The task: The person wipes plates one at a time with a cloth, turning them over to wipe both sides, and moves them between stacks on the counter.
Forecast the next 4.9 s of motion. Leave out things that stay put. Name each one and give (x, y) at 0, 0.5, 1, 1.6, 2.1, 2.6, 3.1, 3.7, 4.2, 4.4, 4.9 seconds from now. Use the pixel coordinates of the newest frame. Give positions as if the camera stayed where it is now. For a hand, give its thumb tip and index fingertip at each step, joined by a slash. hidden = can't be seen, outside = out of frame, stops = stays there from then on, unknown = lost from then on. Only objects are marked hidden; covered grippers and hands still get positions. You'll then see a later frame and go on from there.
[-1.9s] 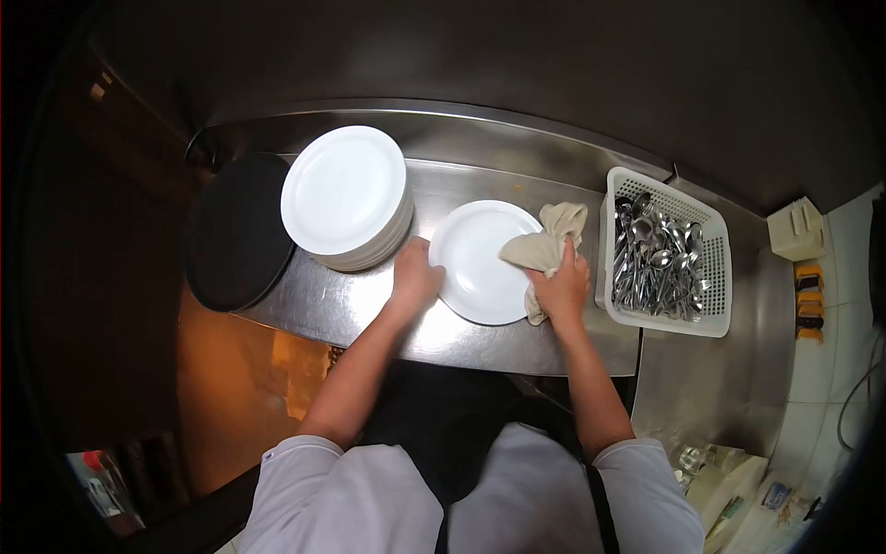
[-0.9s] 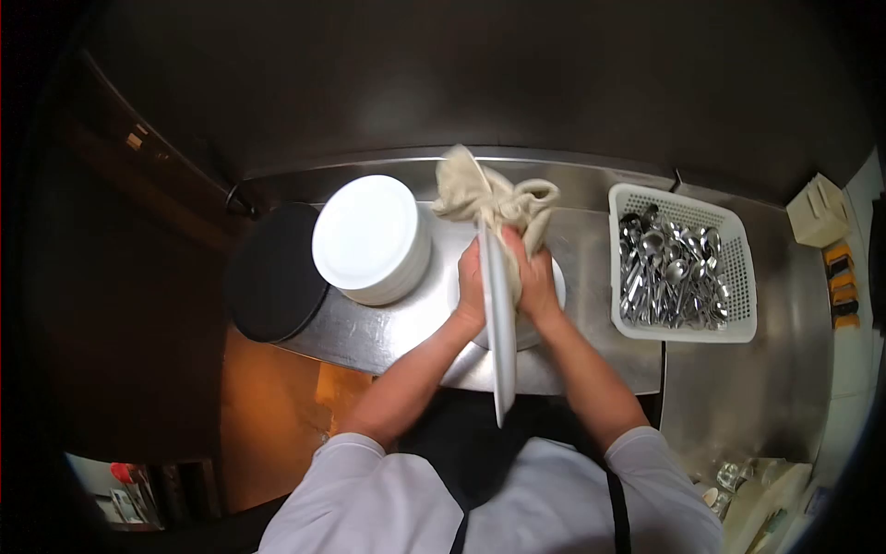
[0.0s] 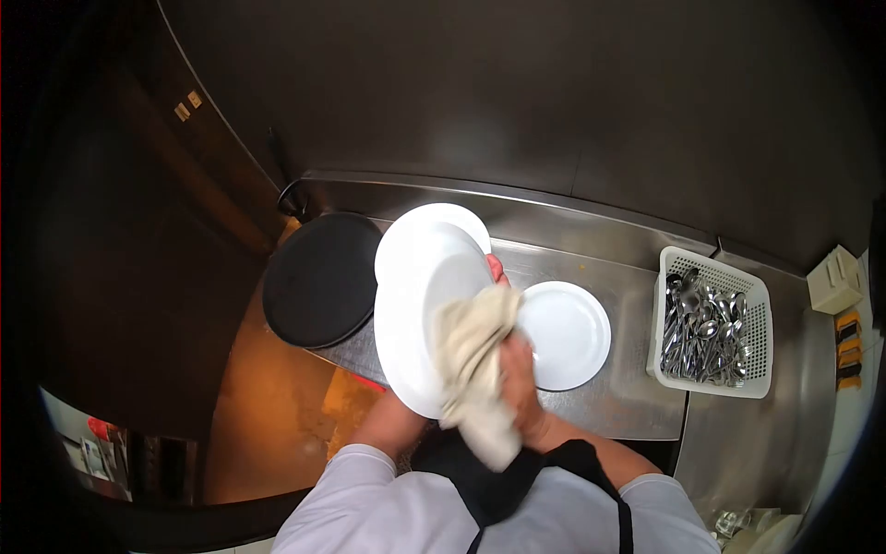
white round plate: (435, 321) (461, 329) (525, 222) (497, 278) (479, 316) (390, 279) (421, 247) (434, 255) stops
white round plate: (558, 335) (558, 335) (558, 335) (558, 335) (558, 335) (558, 335) (558, 335) (563, 327) (553, 276) (545, 264) (525, 212)
beige cloth: (476, 363) (504, 344) (593, 282) (581, 245) (427, 252) (586, 285) (606, 310) (557, 318) (604, 196) (561, 202) (499, 240)
left hand: (454, 275)/(478, 288) (469, 253)/(477, 265) (422, 173)/(384, 140) (449, 293)/(457, 269) (448, 308)/(453, 281) (364, 296)/(351, 282) (408, 283)/(376, 272) (545, 317)/(541, 296) (529, 312)/(526, 237) (520, 284)/(516, 225) (470, 235)/(478, 208)
right hand: (467, 382)/(468, 342) (479, 389)/(507, 314) (577, 271)/(590, 248) (566, 265)/(567, 231) (451, 249)/(445, 226) (581, 287)/(593, 264) (606, 311)/(618, 292) (555, 353)/(561, 330) (573, 230)/(581, 208) (547, 239)/(561, 206) (497, 296)/(503, 270)

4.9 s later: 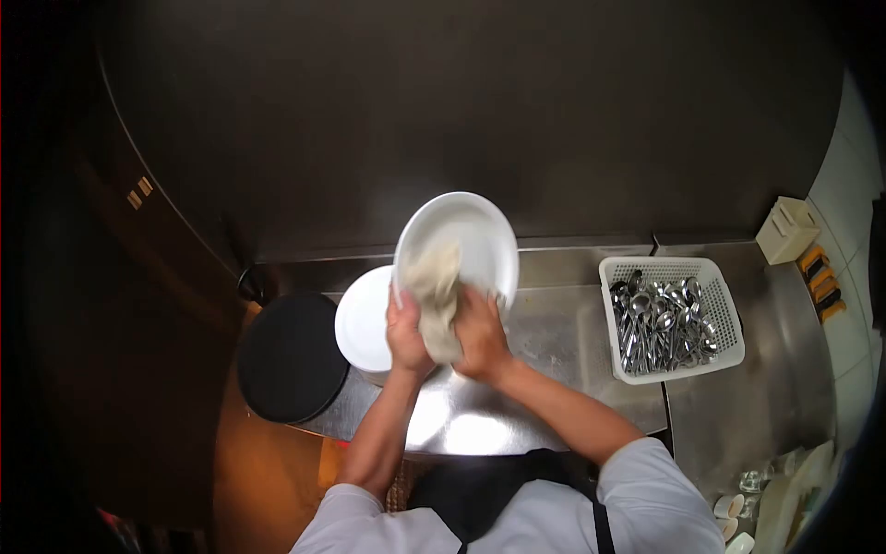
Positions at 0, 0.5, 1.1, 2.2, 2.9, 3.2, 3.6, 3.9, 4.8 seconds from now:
white round plate: (455, 263) (427, 281) (464, 315) (416, 354) (456, 316) (487, 247) (471, 274) (461, 305) (444, 318)
beige cloth: (435, 294) (473, 308) (480, 262) (395, 405) (514, 324) (552, 297) (530, 309) (542, 265) (558, 295)
left hand: (407, 295)/(411, 269) (366, 306)/(388, 279) (426, 281)/(432, 279) (432, 298)/(449, 309) (435, 247)/(413, 259) (391, 213)/(356, 161) (443, 318)/(445, 310) (421, 338)/(423, 326) (406, 348)/(412, 335)
right hand: (444, 344)/(444, 320) (475, 336)/(478, 304) (456, 311)/(456, 288) (418, 449)/(405, 425) (485, 361)/(496, 321) (543, 282)/(550, 266) (519, 287)/(524, 271) (523, 277)/(528, 252) (558, 288)/(552, 278)

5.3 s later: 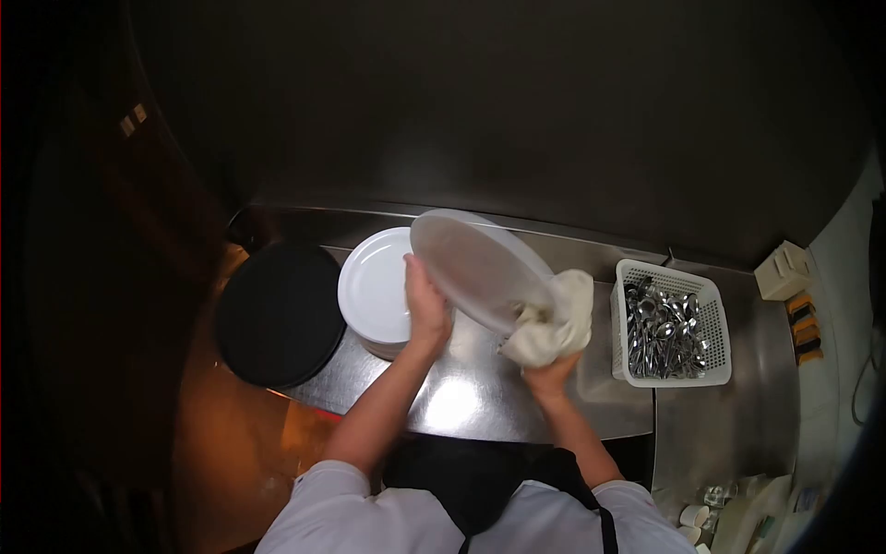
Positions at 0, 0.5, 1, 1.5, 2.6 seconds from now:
white round plate: (485, 274) (476, 354) (446, 371) (448, 377) (485, 331)
beige cloth: (552, 321) (437, 386) (462, 337) (503, 354) (561, 305)
left hand: (410, 258)/(434, 250) (495, 290)/(523, 300) (486, 298)/(513, 306) (476, 284)/(484, 300) (450, 322)/(453, 299)
right hand: (518, 328)/(547, 303) (444, 418)/(436, 379) (454, 366)/(457, 318) (462, 392)/(470, 345) (528, 328)/(537, 298)

